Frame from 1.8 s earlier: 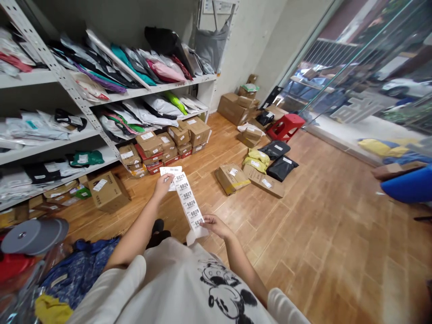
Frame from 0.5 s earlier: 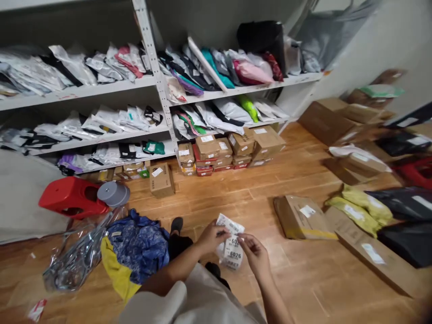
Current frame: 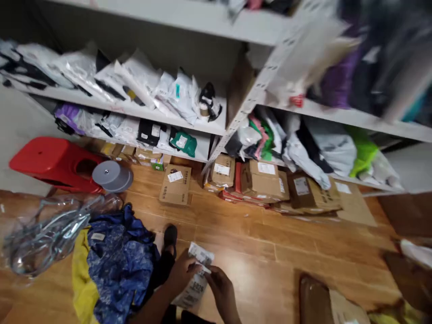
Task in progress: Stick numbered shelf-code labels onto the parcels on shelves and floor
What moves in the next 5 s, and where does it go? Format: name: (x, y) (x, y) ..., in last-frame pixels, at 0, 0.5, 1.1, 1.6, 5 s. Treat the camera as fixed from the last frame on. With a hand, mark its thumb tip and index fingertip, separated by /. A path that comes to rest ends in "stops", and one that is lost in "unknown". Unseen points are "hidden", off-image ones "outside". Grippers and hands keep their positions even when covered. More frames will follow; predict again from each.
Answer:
strip of numbered labels: (196, 282) (184, 216) (184, 207) (184, 206) hidden
left hand: (201, 267)/(204, 268) (182, 210)/(184, 214) (180, 204)/(182, 207) (179, 203)/(181, 207) unknown
right hand: (206, 276)/(206, 271) (185, 208)/(186, 210) (184, 198)/(184, 199) (184, 197)/(184, 198) unknown

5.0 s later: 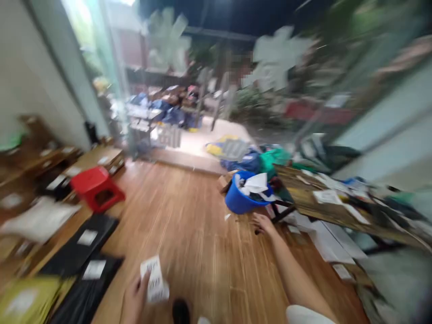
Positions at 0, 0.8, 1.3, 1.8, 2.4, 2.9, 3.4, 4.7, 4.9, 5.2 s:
strip of numbered labels: (154, 279) outside (58, 297) (94, 257) (98, 255) (113, 262) (110, 269) (111, 271) (112, 275) (114, 275)
white number sticker 6026: hidden hidden hidden hidden hidden hidden hidden (108, 268) (107, 271) (116, 259)
left hand: (151, 262)/(151, 268) outside (52, 289)/(64, 291) unknown
right hand: (234, 207)/(234, 215) outside (58, 279)/(58, 281) (93, 248)/(93, 247) (94, 246)/(94, 244) (118, 218)/(120, 217) (116, 220)/(118, 218) (106, 266)/(108, 265) (107, 268)/(110, 267) (115, 258)/(117, 257)

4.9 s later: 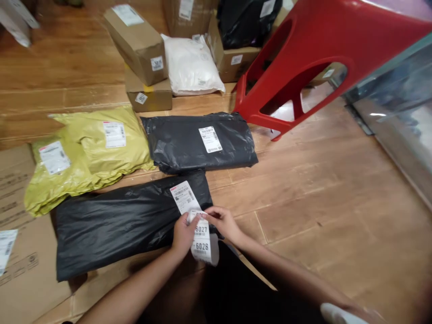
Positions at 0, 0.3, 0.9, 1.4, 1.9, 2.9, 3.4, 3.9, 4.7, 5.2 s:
strip of numbered labels: (201, 238) (203, 241) (157, 232) (180, 231) stops
white number sticker 6026: (196, 216) (216, 207) (215, 208) (219, 210) (218, 210) (217, 211) hidden hidden (219, 209) hidden
left hand: (201, 215)/(201, 217) (203, 231)/(201, 233) (147, 231)/(153, 228) (176, 222)/(179, 217) stops
right hand: (204, 215)/(204, 216) (216, 205)/(218, 206) (217, 197)/(215, 202) (222, 209)/(218, 209) (211, 209)/(211, 206) (219, 202)/(219, 210) unknown

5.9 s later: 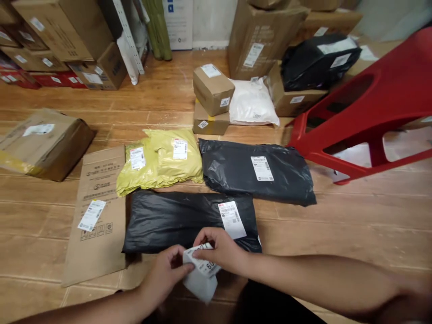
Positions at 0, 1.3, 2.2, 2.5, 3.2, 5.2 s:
strip of numbered labels: (202, 269) (183, 214) (155, 209) (143, 213) (131, 239) (129, 301)
white number sticker 6027: (199, 251) (188, 191) (181, 176) stops
white number sticker 6028: hidden hidden (164, 188) (150, 191) (152, 182) (152, 187)
left hand: (197, 266)/(191, 260) (185, 184)/(186, 185) (156, 186)/(161, 189) (141, 190)/(146, 191) (135, 218)/(135, 225) (114, 285)/(113, 291)
right hand: (193, 254)/(195, 247) (180, 193)/(184, 202) (160, 186)/(162, 192) (143, 188)/(151, 186) (150, 183)/(150, 183) (121, 309)/(132, 317)

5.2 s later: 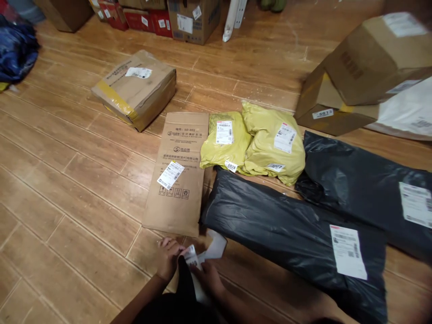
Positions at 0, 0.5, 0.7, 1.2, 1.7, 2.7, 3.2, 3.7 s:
strip of numbered labels: (196, 265) (202, 267) (203, 265) (203, 258) (230, 212) hidden outside (45, 19)
left hand: (185, 245)/(182, 249) (181, 245)/(181, 245) (181, 242)/(181, 244) (177, 236)/(181, 233) unknown
right hand: (190, 268)/(199, 281) (199, 260)/(200, 274) (201, 258)/(202, 273) (199, 242)/(203, 252) (230, 192)/(226, 210) unknown

